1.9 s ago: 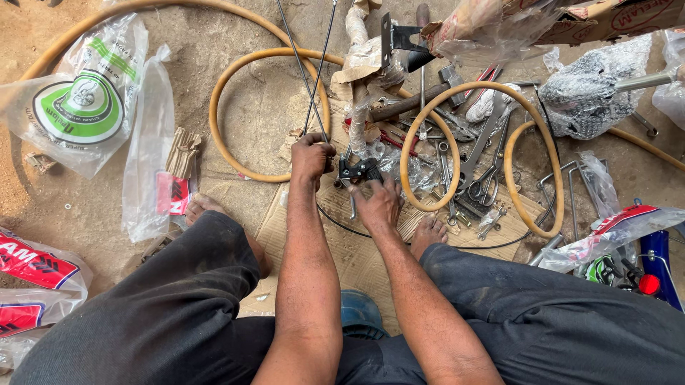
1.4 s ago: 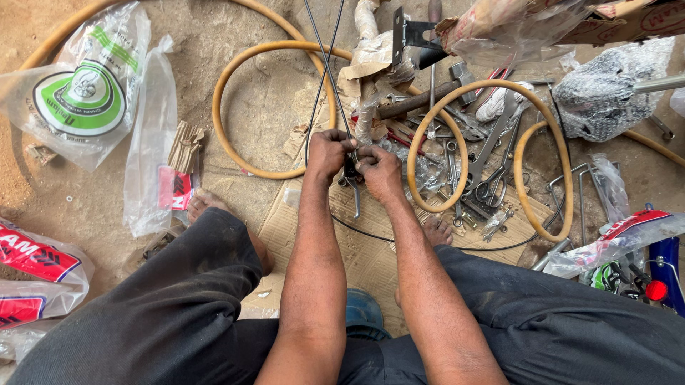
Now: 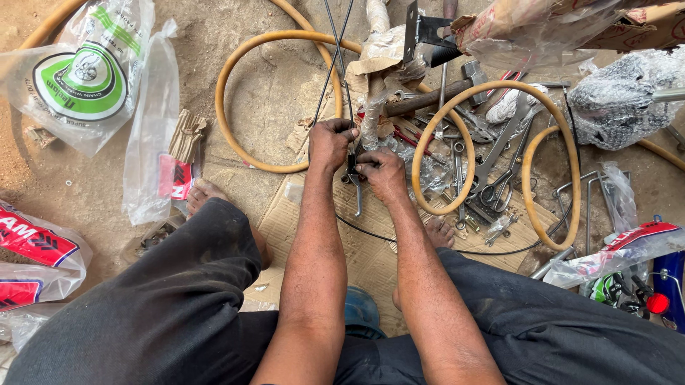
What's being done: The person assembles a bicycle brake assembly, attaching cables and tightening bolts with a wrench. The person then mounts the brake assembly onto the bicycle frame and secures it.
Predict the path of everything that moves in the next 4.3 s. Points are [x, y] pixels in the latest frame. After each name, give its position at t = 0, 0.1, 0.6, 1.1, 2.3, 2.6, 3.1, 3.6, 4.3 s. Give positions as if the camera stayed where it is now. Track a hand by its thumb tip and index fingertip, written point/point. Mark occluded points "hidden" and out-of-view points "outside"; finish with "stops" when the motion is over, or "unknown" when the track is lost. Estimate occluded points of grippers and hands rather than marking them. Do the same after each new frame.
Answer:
black brake cable: [344, 73] [344, 67] [338, 68] [336, 68] [331, 68] [330, 64] [335, 69] [332, 66] [332, 61]
right hand: [358, 168]/[359, 161] [358, 170]/[359, 162] [354, 169]/[357, 162] [354, 166]/[358, 158] [353, 167]/[358, 161] [355, 169]/[356, 161] [354, 171]/[356, 167] [352, 193]/[386, 154] [353, 183]/[387, 158]

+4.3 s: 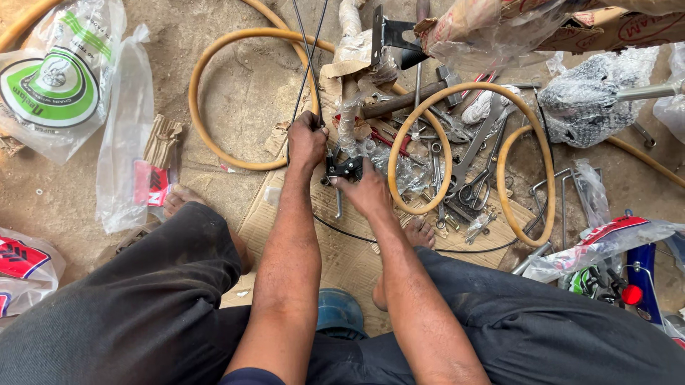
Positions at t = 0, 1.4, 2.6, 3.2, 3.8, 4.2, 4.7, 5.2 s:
black brake cable: [310, 64] [310, 62] [313, 59] [287, 72] [344, 38] [460, 46] [500, 103] [500, 103]
left hand: [329, 127]/[321, 124] [329, 131]/[324, 130] [325, 87]/[313, 82] [329, 107]/[328, 101] [341, 78]/[327, 89] [361, 81]/[361, 72] [535, 83]/[536, 69] [619, 325]/[619, 317]
right hand: [336, 186]/[369, 160] [338, 162]/[334, 149] [342, 145]/[341, 143] [333, 111]/[349, 68] [368, 165]/[383, 92] [440, 82]/[456, 61] [613, 143]/[652, 94] [638, 318]/[636, 311]

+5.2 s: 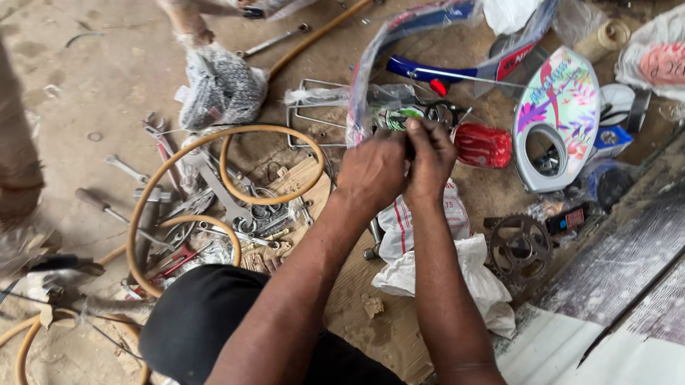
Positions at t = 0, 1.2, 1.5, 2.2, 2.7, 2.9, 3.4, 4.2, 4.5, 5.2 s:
black brake caliper: [412, 115] [415, 127] [453, 123] [292, 117] [35, 155] outside [151, 254] [89, 266] [80, 264] [75, 271]
black brake caliper: [444, 112] [443, 119] [475, 93] [373, 123] [340, 173] [336, 178] [323, 198] [323, 198] [323, 198] hidden
small steel wrench: hidden hidden hidden hidden hidden hidden hidden [312, 202] [311, 200] [130, 209]
left hand: [400, 153]/[399, 146] [341, 177]/[338, 178] [341, 166]/[338, 154] [267, 98]/[266, 113] [29, 163]/[25, 170] outside [94, 241]/[124, 243] [43, 246]/[105, 239] [27, 247]/[96, 241] outside/[38, 326]
right hand: [415, 125]/[411, 122] [412, 143]/[416, 129] [465, 101]/[469, 93] [383, 123]/[381, 118] [339, 140]/[346, 138] [202, 194]/[152, 117] [159, 210]/[118, 215] [321, 210]/[331, 185] [326, 205]/[340, 189] [93, 188]/[103, 186]

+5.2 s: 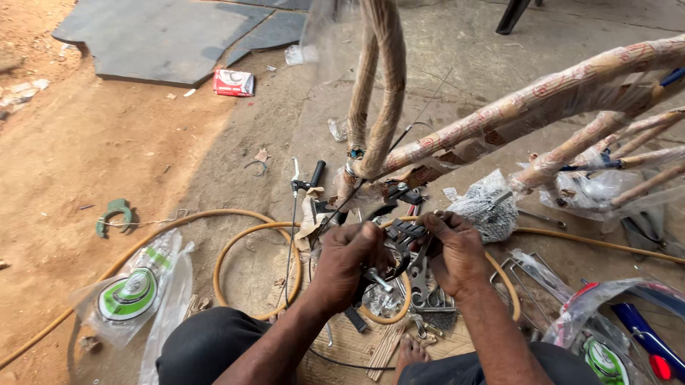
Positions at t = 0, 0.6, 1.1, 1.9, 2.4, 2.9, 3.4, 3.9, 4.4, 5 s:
black brake caliper: [394, 248] [326, 211] [319, 210] [330, 201] [325, 200] [324, 199] [324, 200] [323, 212] [315, 203] [307, 199]
small steel wrench: [428, 241] [376, 224] [366, 202] [389, 207] [404, 211] [380, 214] [384, 219] [371, 235] [370, 228] [380, 206]
left hand: [370, 222]/[372, 260] [287, 193]/[307, 231] [303, 202]/[294, 194] [353, 258]/[313, 178] [309, 202]/[320, 165] [316, 202]/[321, 160] [310, 201]/[322, 159] [311, 222]/[335, 173] [301, 207]/[315, 166] [297, 201]/[307, 164]
right hand: [429, 216]/[429, 218] [378, 189]/[360, 195] [351, 206]/[347, 198] [342, 224]/[330, 224] [376, 217]/[368, 203] [374, 223]/[368, 200] [381, 229]/[375, 214] [370, 242]/[368, 237] [365, 242]/[363, 234] [375, 214]/[373, 206]

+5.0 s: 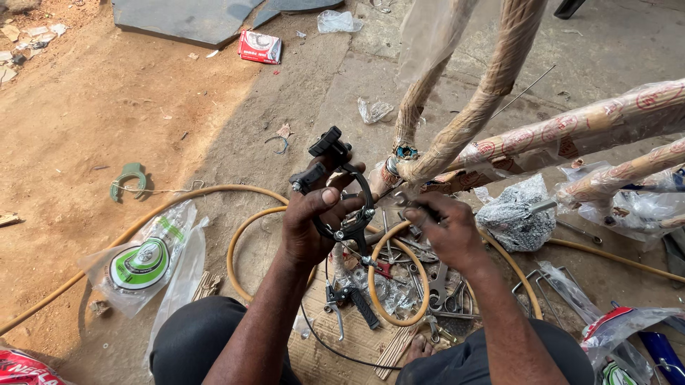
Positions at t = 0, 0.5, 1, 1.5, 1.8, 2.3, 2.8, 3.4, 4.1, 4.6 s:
black brake caliper: [340, 195] [344, 189] [340, 187] [353, 192] [340, 193] [375, 200] [362, 198] [361, 197] stops
small steel wrench: [413, 205] [377, 228] [369, 240] [360, 235] [355, 232] [413, 211] [400, 227] [404, 227] [410, 228] [513, 236]
left hand: [332, 198]/[341, 153] [376, 197]/[335, 159] [386, 194]/[319, 149] [398, 203]/[337, 158] [340, 176]/[337, 173] [402, 204]/[386, 188] [390, 192]/[373, 182] [385, 190]/[374, 184] [355, 170]/[352, 163] [363, 175]/[358, 168]
right hand: [408, 215]/[405, 204] [379, 235]/[374, 209] [377, 250]/[366, 229] [369, 244]/[361, 237] [368, 253]/[358, 219] [419, 222]/[407, 224] [378, 240]/[379, 239] [384, 243]/[384, 235] [396, 252]/[389, 236] [479, 232]/[471, 215]

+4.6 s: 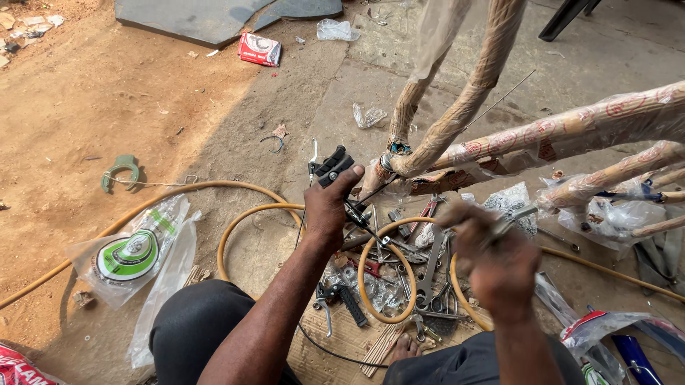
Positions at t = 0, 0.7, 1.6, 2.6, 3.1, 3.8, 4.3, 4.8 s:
black brake caliper: [349, 195] [343, 193] [314, 173] [327, 179] [340, 184] stops
black brake cable: [380, 188] [438, 202] [352, 232] [354, 230] [380, 224] [362, 226] [368, 220] [368, 219]
small steel wrench: [497, 230] [491, 188] [442, 228] [430, 231] [423, 233] [381, 233] stops
left hand: [358, 173]/[353, 167] [339, 158]/[340, 161] [281, 133]/[295, 136] [309, 146]/[318, 150] [326, 154]/[334, 154] [321, 154]/[331, 159] [326, 152]/[333, 157] [329, 154]/[337, 157]
right hand: [465, 226]/[458, 210] [462, 175]/[464, 158] [421, 225]/[413, 205] [413, 228]/[402, 209] [395, 222]/[395, 202] [369, 210]/[376, 200] stops

